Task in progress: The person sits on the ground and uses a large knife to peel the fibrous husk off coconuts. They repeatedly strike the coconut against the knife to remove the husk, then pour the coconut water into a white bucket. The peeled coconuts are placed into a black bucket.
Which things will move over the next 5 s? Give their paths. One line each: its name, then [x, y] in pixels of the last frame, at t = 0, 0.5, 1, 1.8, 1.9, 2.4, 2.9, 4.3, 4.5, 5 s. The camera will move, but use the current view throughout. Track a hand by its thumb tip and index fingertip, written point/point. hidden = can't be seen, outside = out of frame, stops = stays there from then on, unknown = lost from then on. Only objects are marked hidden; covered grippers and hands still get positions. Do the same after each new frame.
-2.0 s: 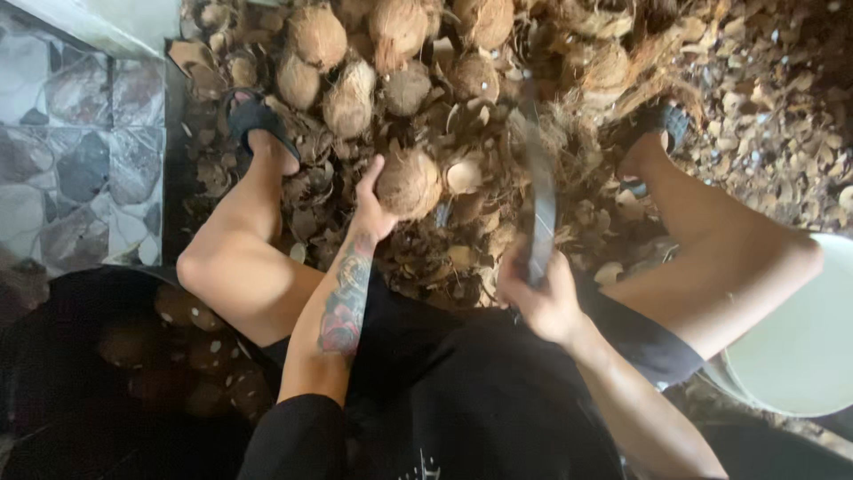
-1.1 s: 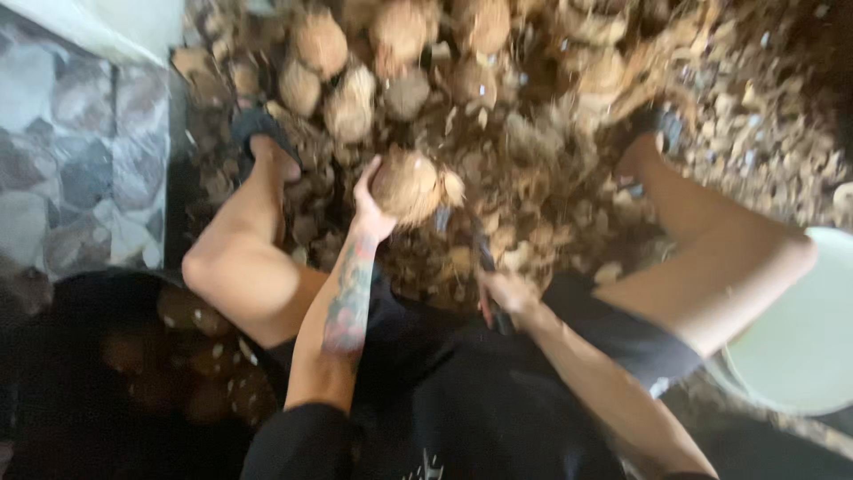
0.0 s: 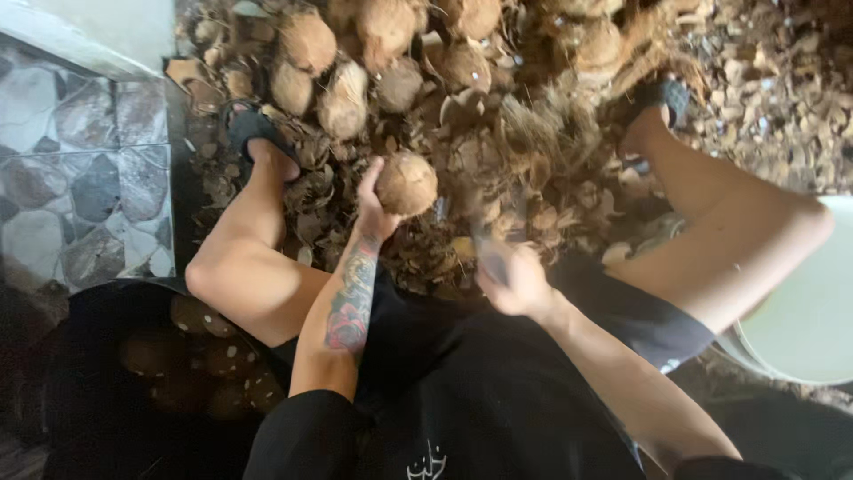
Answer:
large curved knife: [488, 245] [649, 301] [538, 210] [451, 227] [484, 248] [461, 229] [474, 245] [465, 228] [470, 248] [465, 224]
right hand: [483, 285]/[483, 284] [493, 283]/[497, 290] [490, 288]/[494, 296] [473, 281]/[478, 278] [484, 279]/[492, 295] [486, 290]/[492, 297] [487, 286]/[489, 285] [483, 298]/[495, 316] [471, 306]/[480, 328] [475, 284]/[481, 289]

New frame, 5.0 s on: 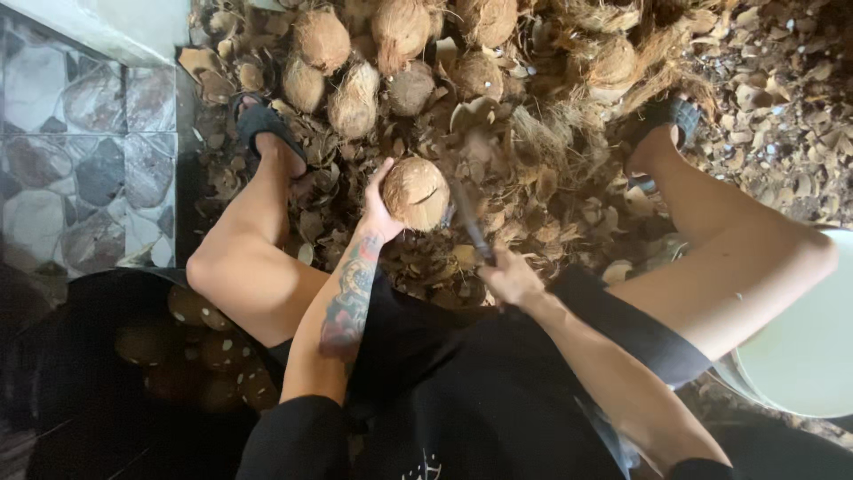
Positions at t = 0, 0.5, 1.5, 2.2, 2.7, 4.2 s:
large curved knife: [472, 227] [642, 277] [502, 223] [583, 247] [504, 202] [472, 238]
left hand: [387, 167]/[409, 169] [395, 171]/[413, 172] [398, 172]/[415, 178] [412, 182]/[421, 181] [398, 166]/[412, 169] [398, 165]/[419, 173]

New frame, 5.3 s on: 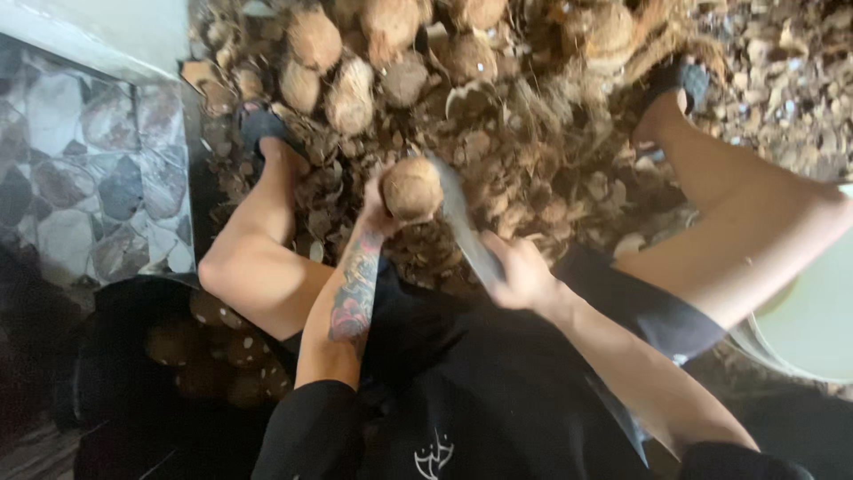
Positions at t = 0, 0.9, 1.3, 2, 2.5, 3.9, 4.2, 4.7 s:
large curved knife: [464, 229] [463, 207] [458, 213] [462, 235] [484, 226] [493, 191] [463, 221] [613, 246]
left hand: [391, 170]/[415, 177] [363, 155]/[393, 150] [391, 154]/[396, 156] [397, 155]/[419, 155] [397, 164]/[416, 164] [397, 170]/[415, 174] [401, 170]/[411, 175] [398, 174]/[406, 173]
right hand: [492, 272]/[496, 285] [477, 269]/[506, 225] [468, 282]/[478, 291] [452, 299]/[465, 322] [487, 277]/[494, 299] [485, 261]/[494, 257] [487, 283]/[489, 274] [493, 313]/[504, 309]

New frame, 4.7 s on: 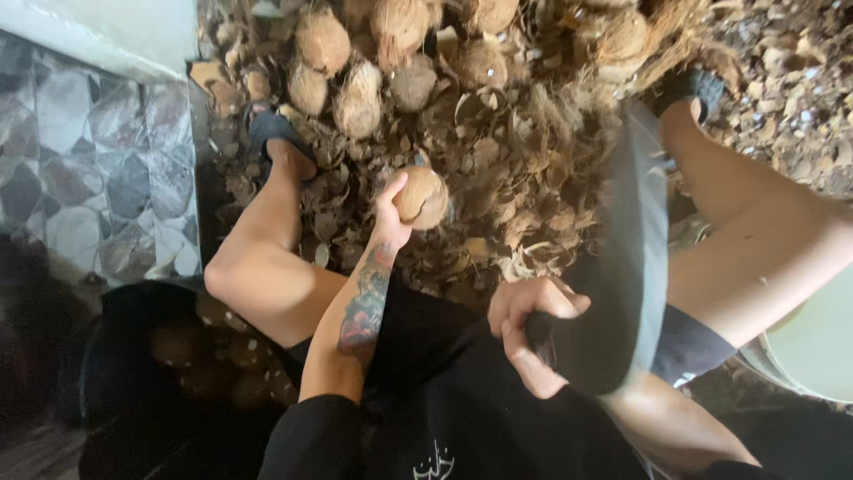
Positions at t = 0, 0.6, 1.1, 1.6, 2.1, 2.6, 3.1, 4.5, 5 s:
round brown coconut: [420, 197] [437, 195] [423, 192] [419, 195] [415, 193] [418, 186] [425, 188] [412, 193] [414, 183]
large curved knife: [629, 273] [461, 232] [489, 227] [459, 229] [598, 273] [489, 188] [466, 222] [636, 339] [461, 221]
left hand: [408, 181]/[416, 179] [423, 179]/[429, 169] [394, 168]/[414, 167] [401, 169]/[413, 171] [398, 168]/[409, 171] [385, 163]/[405, 163] [407, 173]/[416, 175] [386, 174]/[408, 174] [387, 168]/[407, 166]
right hand: [503, 334]/[514, 331] [472, 299]/[487, 315] [495, 286]/[503, 303] [475, 287]/[479, 279] [490, 294]/[488, 291] [483, 250]/[485, 265] [492, 286]/[496, 293] [494, 289]/[498, 287] [469, 280]/[474, 283]

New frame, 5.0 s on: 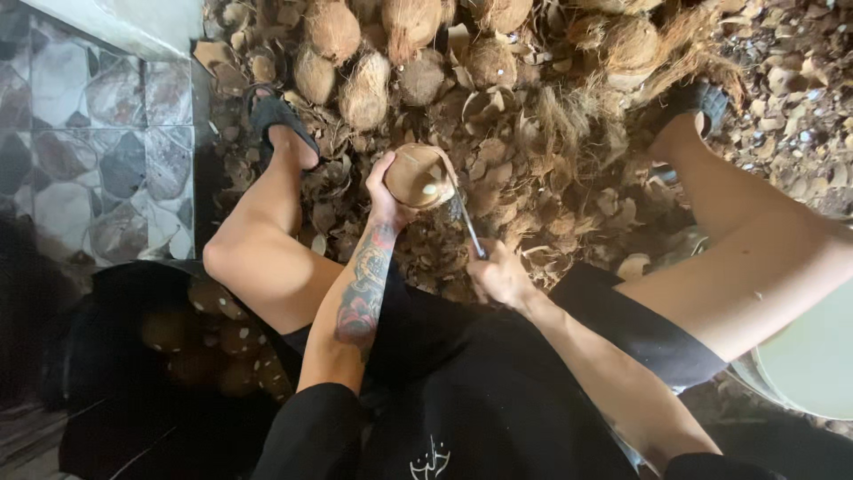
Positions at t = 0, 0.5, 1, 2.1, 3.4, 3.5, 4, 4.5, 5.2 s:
round brown coconut: [418, 176] [455, 136] outside outside outside outside outside outside outside
large curved knife: [465, 216] [619, 187] outside outside [830, 418] [804, 403] [794, 402] [809, 418] [778, 399]
left hand: [392, 159]/[412, 159] [431, 106]/[448, 99] outside outside outside outside outside outside outside
right hand: [470, 276]/[475, 279] [562, 274]/[573, 286] [804, 437]/[809, 434] outside [784, 459]/[774, 470] [771, 434]/[756, 458] [769, 453]/[771, 455] [784, 452]/[786, 458] [766, 444]/[765, 447]

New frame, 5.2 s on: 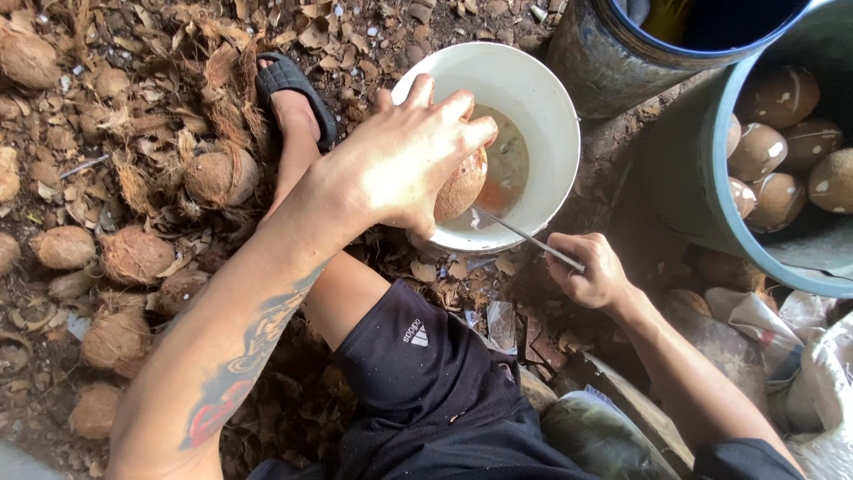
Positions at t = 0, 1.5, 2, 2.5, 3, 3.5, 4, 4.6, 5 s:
round brown coconut: [446, 173] [467, 169] [459, 162] [445, 132] [425, 124] [15, 258] [194, 473] [232, 438] [228, 429]
large curved knife: [526, 237] [525, 237] [526, 236] [528, 229] [553, 214] [411, 203] [240, 444] [284, 397] outside
left hand: [433, 244]/[478, 143] [434, 227]/[503, 154] [486, 186]/[501, 162] [433, 184]/[497, 137] [449, 146]/[432, 95] outside outside/[175, 457] [195, 448]/[209, 419] [197, 447]/[215, 416]
right hand: [560, 273]/[561, 275] [556, 273]/[554, 276] [552, 271]/[555, 279] [541, 280]/[545, 285] [529, 251]/[529, 248] [395, 308]/[403, 278] outside [319, 411]/[330, 416] outside

